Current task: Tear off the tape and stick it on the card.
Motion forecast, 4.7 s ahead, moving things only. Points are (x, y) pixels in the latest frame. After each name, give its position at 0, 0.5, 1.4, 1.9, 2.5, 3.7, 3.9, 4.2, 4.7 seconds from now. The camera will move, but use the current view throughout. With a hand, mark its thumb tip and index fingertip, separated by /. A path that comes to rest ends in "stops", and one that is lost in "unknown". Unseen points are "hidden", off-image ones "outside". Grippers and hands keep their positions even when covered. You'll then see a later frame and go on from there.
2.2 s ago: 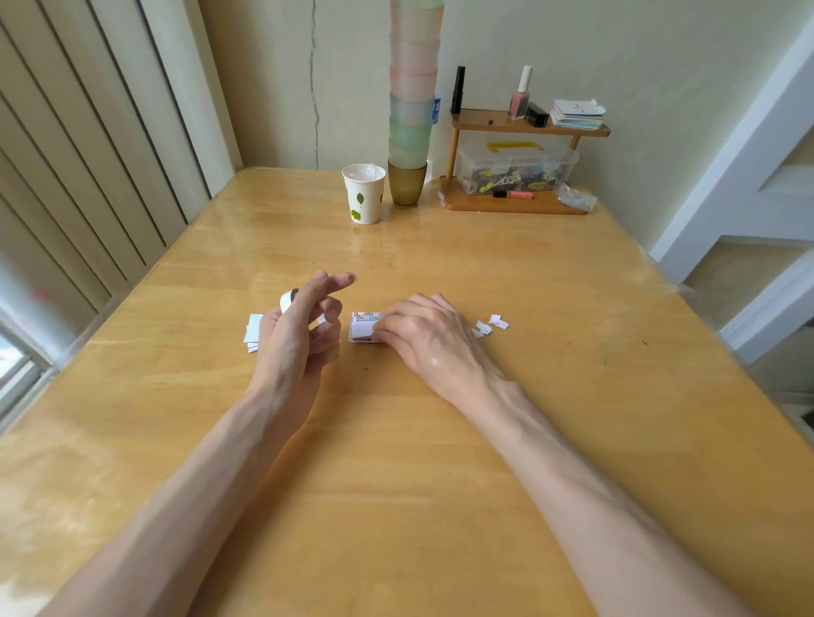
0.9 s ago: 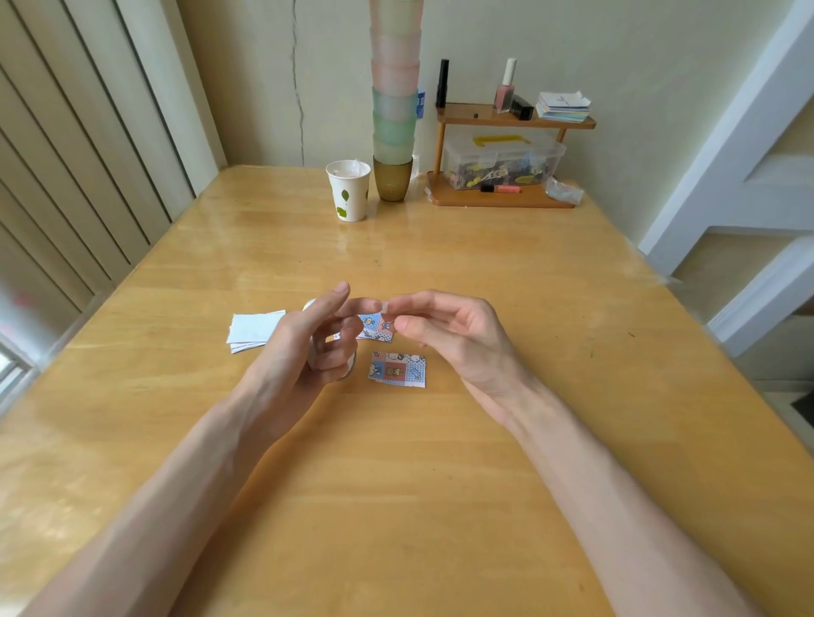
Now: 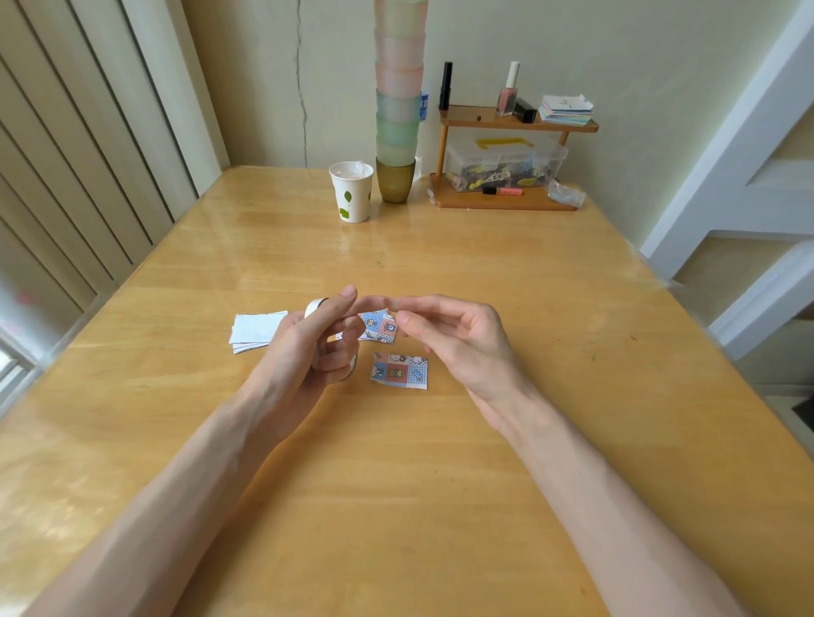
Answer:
white tape roll: (329, 336) (337, 335) (332, 329) (313, 316) (330, 342) (327, 342) stops
small clear piece of tape: (389, 304) (398, 309) (402, 310) (415, 298) (407, 349) (398, 362) (397, 362) hidden hidden
left hand: (360, 289)/(391, 309) (370, 298)/(398, 315) (371, 301)/(394, 314) (360, 313)/(360, 316) (387, 374)/(387, 348) (396, 375)/(383, 352) stops
right hand: (402, 318)/(396, 311) (404, 314)/(408, 300) (410, 316)/(410, 316) (424, 303)/(424, 307) (413, 343)/(411, 351) (393, 363)/(406, 366) (394, 366)/(408, 368) (393, 365)/(414, 361) (393, 359)/(423, 351)

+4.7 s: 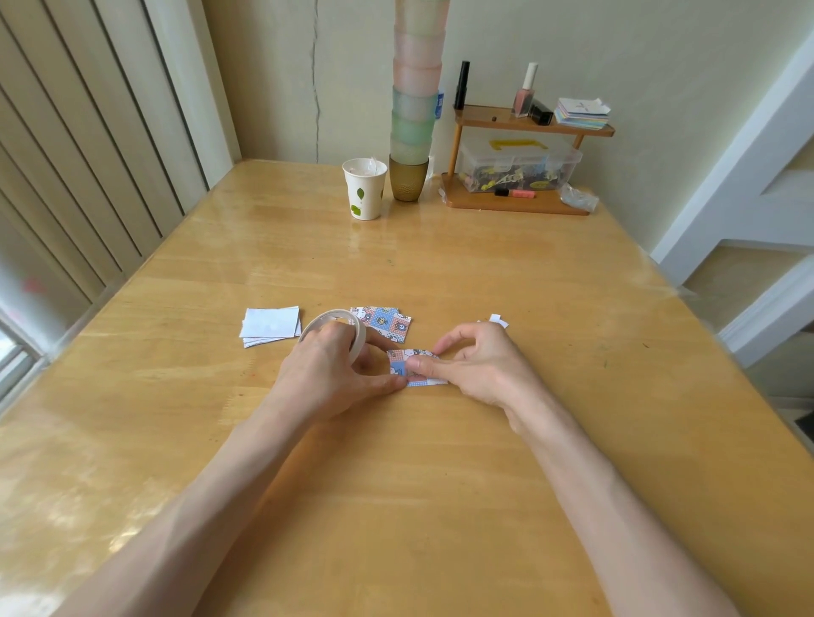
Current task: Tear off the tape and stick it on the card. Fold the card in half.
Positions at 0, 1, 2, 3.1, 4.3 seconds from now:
white tape roll: (333, 337) (314, 334) (303, 329) (293, 318) (301, 311)
patterned card with white back: (383, 322) (383, 322) (383, 322) (379, 318) (410, 331)
left hand: (408, 374)/(390, 354) (398, 350)/(369, 373) (385, 343)/(372, 357) (370, 341)/(362, 325) (366, 322)/(367, 323)
right hand: (405, 359)/(434, 351) (420, 348)/(427, 354) (430, 336)/(435, 340) (400, 316)/(399, 322) (428, 313)/(422, 316)

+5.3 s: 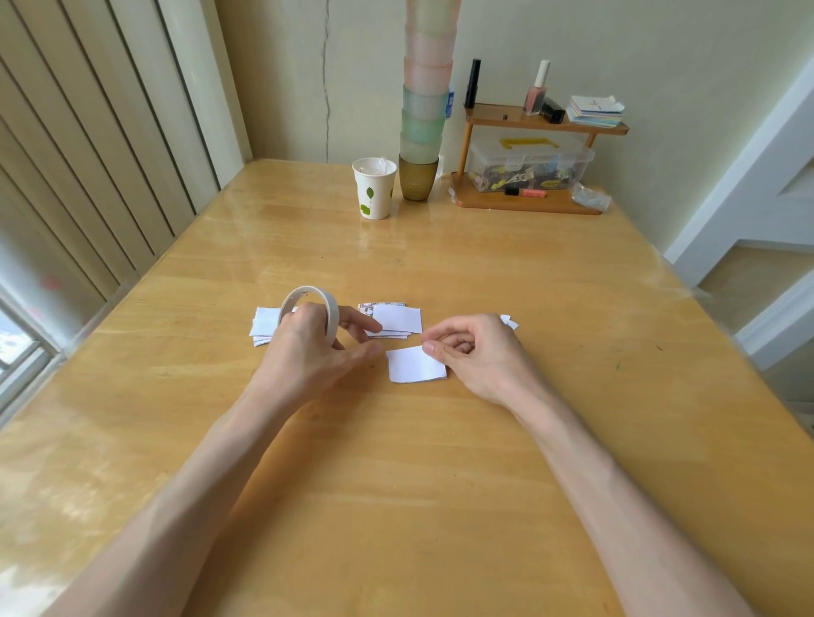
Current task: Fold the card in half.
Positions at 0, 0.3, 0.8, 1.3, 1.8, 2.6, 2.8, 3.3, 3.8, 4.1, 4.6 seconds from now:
white tape roll: (309, 317) (319, 321) (322, 325) (329, 329) (329, 329) (335, 322) (338, 321) stops
patterned card with white back: (416, 364) (416, 363) (416, 364) (418, 365) (416, 365) (413, 345) (416, 337) (415, 325) stops
left hand: (376, 345)/(373, 335) (386, 358)/(380, 346) (389, 363)/(382, 352) (399, 369)/(388, 369) (401, 370)/(390, 366) (402, 339)/(375, 354) (400, 329)/(378, 354) (405, 319)/(384, 337) stops
right hand: (427, 342)/(424, 342) (426, 343)/(423, 342) (425, 342)/(421, 344) (424, 344)/(420, 345) (412, 357)/(420, 340) (416, 345)/(419, 329) (413, 334)/(413, 345) (422, 317)/(422, 329) (414, 319)/(422, 337) (413, 320)/(419, 333) (422, 319)/(422, 329)

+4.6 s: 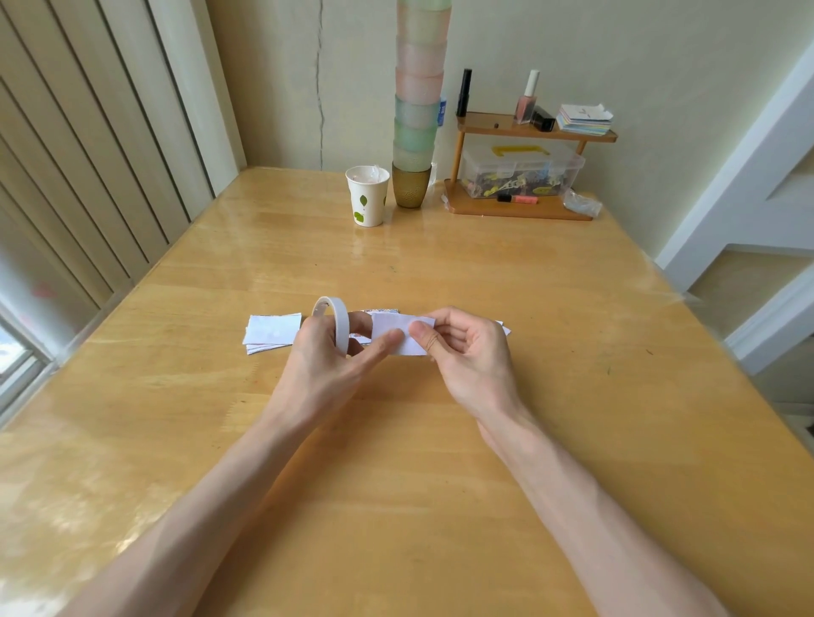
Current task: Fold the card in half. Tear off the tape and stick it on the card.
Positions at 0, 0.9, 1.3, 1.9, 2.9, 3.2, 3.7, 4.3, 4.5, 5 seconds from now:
white tape roll: (332, 324) (329, 324) (327, 323) (333, 325) (182, 279) (209, 283) (343, 346) (404, 317) (399, 322) (388, 318)
patterned card with white back: (403, 335) (405, 330) (398, 331) (401, 338) (269, 329) stops
left hand: (397, 328)/(374, 341) (396, 321)/(371, 363) (392, 320)/(369, 342) (393, 325)/(371, 348) (258, 256)/(253, 255) (283, 269)/(279, 269) (389, 412)/(381, 404) (379, 343)/(401, 345) (382, 355)/(403, 341) (388, 347)/(400, 354)
right hand: (414, 326)/(414, 336) (407, 328)/(418, 342) (404, 333)/(406, 338) (413, 326)/(417, 328) (285, 320)/(290, 300) (354, 296)/(349, 284) (371, 336)/(352, 321) (424, 304)/(422, 286) (426, 302)/(422, 289) (393, 329)/(403, 293)

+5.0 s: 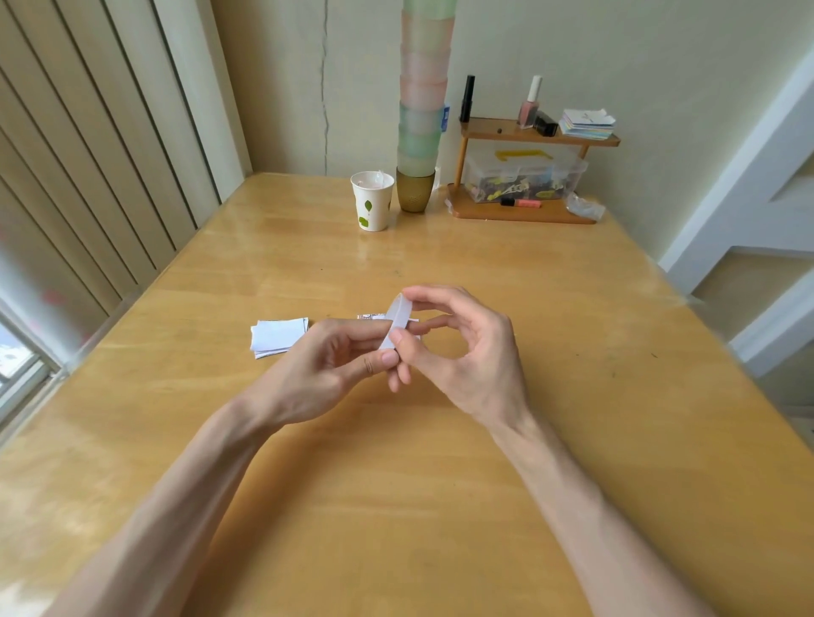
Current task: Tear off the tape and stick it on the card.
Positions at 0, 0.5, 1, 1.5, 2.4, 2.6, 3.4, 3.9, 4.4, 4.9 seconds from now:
white tape roll: (396, 323) (385, 313) (397, 316) (385, 318) (374, 331) (372, 332) (375, 337) (389, 340) (397, 366) (354, 324)
small white-backed piece of tape: hidden hidden hidden hidden hidden hidden (397, 333) (398, 298) (407, 296) (412, 311)
left hand: (395, 351)/(407, 358) (395, 357)/(406, 356) (404, 350)/(423, 333) (398, 341)/(400, 370) (395, 324)/(407, 354) (388, 327)/(378, 360) (390, 323)/(396, 364) (372, 307)/(384, 351) (413, 332)/(437, 383) (401, 316)/(409, 311)
right hand: (401, 334)/(409, 298) (394, 340)/(408, 293) (426, 307)/(421, 291) (413, 328)/(412, 317) (414, 322)/(422, 285) (401, 338)/(399, 311) (407, 329)/(403, 334) (401, 329)/(399, 299) (406, 325)/(411, 293) (420, 321)/(412, 317)

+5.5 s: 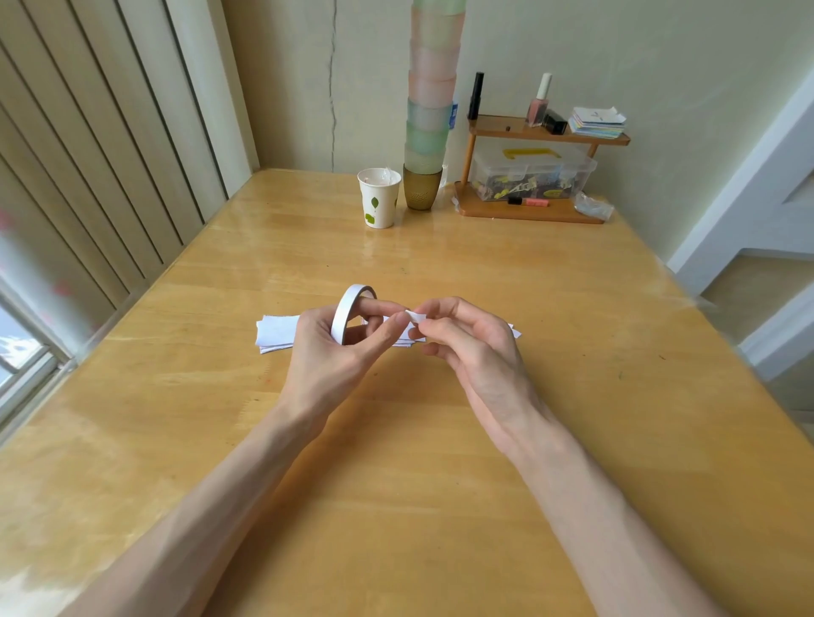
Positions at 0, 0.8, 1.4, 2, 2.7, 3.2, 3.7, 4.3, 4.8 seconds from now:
white tape roll: (354, 314) (359, 318) (363, 321) (359, 316) (376, 339) (359, 323) (351, 322) stops
small white-backed piece of tape: (415, 317) (423, 313) (422, 316) (413, 316) (422, 298) (431, 306) (427, 307) (425, 306) (425, 314)
left hand: (405, 312)/(407, 320) (410, 317)/(416, 316) (410, 318)/(425, 316) (402, 310)/(399, 325) (383, 298)/(420, 305) (410, 322)/(426, 311) (412, 325)/(423, 318) stops
right hand: (424, 324)/(414, 321) (419, 316)/(421, 319) (423, 316)/(424, 319) (431, 328)/(406, 324) (424, 314)/(429, 318) (433, 315)/(437, 318) (432, 317)/(430, 318) (432, 317)/(428, 316) (430, 326)/(428, 323)

